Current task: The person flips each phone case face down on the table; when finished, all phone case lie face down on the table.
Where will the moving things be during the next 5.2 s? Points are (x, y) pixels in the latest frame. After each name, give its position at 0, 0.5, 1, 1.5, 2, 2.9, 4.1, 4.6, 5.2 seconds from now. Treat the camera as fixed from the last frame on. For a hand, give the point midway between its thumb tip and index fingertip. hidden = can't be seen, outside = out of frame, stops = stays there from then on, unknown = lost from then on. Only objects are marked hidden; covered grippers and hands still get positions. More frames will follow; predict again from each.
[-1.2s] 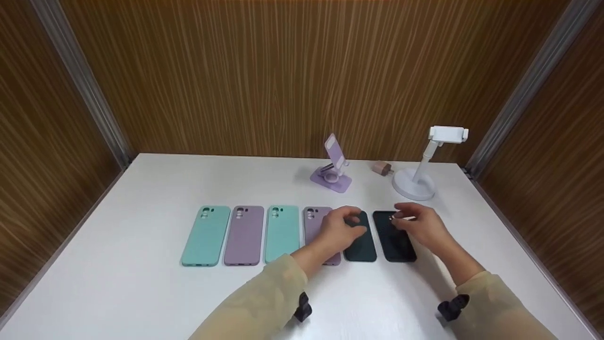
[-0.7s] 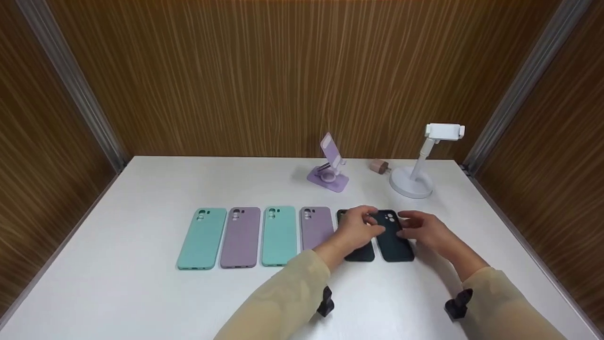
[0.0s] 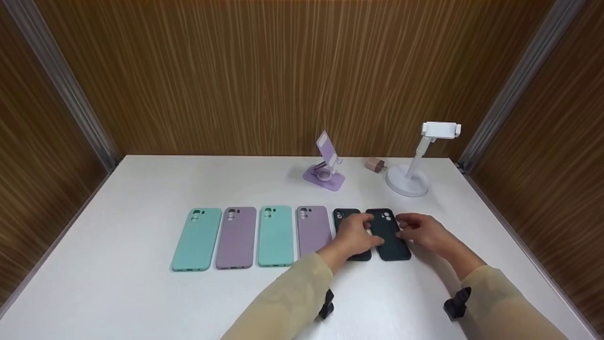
dark green phone case: (389, 234) (388, 235) (388, 233) (388, 231) (388, 230) (385, 229) (375, 230) (382, 228) (387, 228)
left hand: (383, 226) (382, 229) (382, 230) (382, 232) (388, 231) (394, 223) (380, 220) stops
right hand: (402, 224) (400, 223) (401, 220) (401, 215) (400, 212) (399, 208) (384, 217) (388, 216) (395, 213)

